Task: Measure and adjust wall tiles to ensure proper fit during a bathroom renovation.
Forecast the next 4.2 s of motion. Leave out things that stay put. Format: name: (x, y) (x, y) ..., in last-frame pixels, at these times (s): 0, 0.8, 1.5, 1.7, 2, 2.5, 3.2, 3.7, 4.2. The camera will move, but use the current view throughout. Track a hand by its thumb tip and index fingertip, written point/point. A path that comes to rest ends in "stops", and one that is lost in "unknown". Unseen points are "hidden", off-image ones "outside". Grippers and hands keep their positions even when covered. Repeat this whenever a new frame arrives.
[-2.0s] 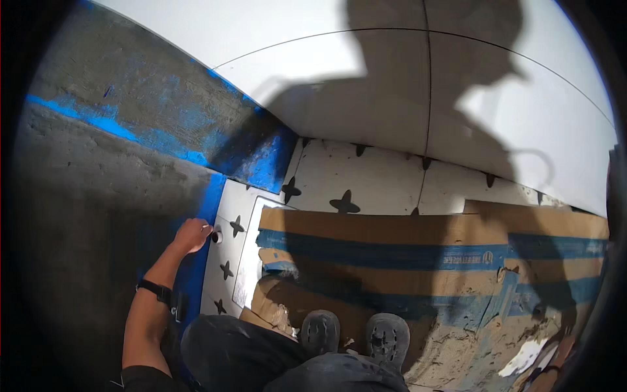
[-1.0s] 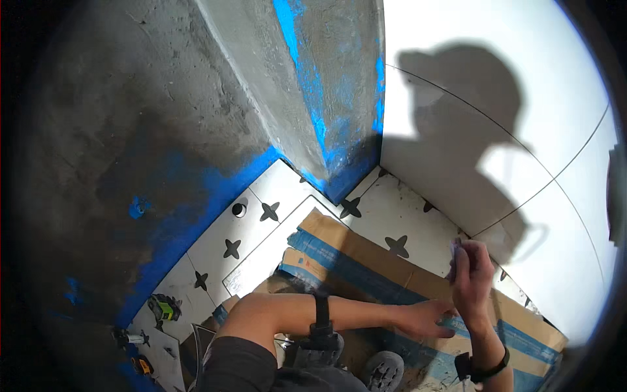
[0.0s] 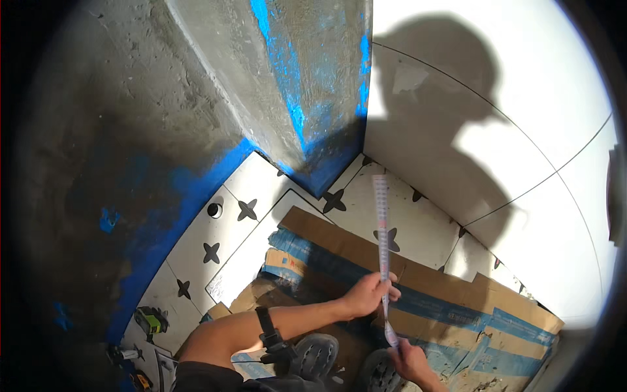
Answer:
white measuring tape strip: (384, 267) (326, 287) (325, 273) (328, 265) stops
left hand: (388, 280)/(394, 280) (298, 231)/(301, 224) (297, 223)/(295, 225) (298, 214)/(296, 216) (299, 213)/(298, 212) (304, 222)/(308, 205) stops
right hand: (390, 351)/(398, 341) (415, 330)/(420, 315) (395, 293)/(401, 279) (392, 288)/(400, 272) stops

